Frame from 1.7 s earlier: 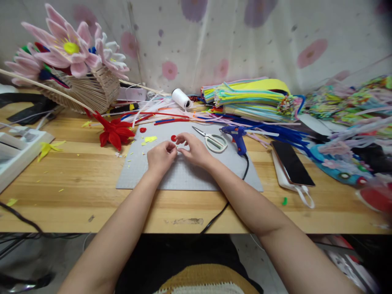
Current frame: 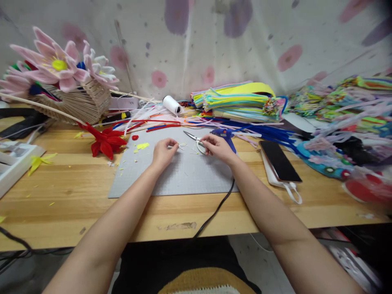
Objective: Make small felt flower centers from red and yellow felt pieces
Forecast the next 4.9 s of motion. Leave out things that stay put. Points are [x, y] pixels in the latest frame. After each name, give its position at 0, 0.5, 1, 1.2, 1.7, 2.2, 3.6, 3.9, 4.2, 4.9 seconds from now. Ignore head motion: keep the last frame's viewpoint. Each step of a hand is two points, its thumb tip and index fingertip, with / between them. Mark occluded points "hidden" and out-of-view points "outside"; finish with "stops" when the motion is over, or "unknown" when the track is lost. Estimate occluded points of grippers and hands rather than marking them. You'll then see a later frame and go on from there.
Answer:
red felt circle: hidden hidden hidden hidden hidden [166, 143] [156, 144] [160, 148] [164, 152] [174, 161]
short white thread pieces: [182, 147] [186, 148] [189, 149] [191, 149] [187, 149] [184, 146] stops
left hand: [178, 145]/[178, 146] [185, 150]/[186, 151] [187, 151]/[189, 151] [187, 151]/[188, 152] [182, 147]/[183, 146] [168, 146]/[166, 134] [151, 141]/[144, 138] [104, 136]/[96, 135] [95, 137]/[88, 138] [174, 156]/[176, 150]
right hand: [201, 142]/[200, 142] [203, 145]/[202, 148] [203, 143]/[204, 148] [194, 149]/[193, 146] [191, 151]/[187, 143] [193, 149]/[188, 140] [171, 152]/[166, 146] [178, 150]/[173, 144] [180, 149]/[174, 143] [194, 142]/[191, 140]

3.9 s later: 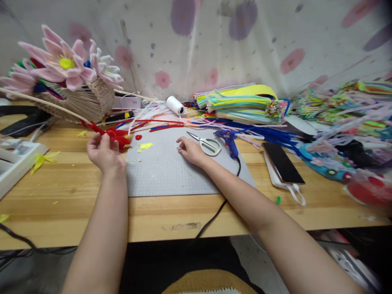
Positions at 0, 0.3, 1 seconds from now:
red felt circle: [164, 148] [168, 152] [178, 161]
left hand: [108, 135]/[101, 134] [100, 137]/[94, 137] [177, 156]/[179, 150]
right hand: [181, 150]/[176, 144] [183, 150]/[177, 143] [197, 143]/[194, 140]

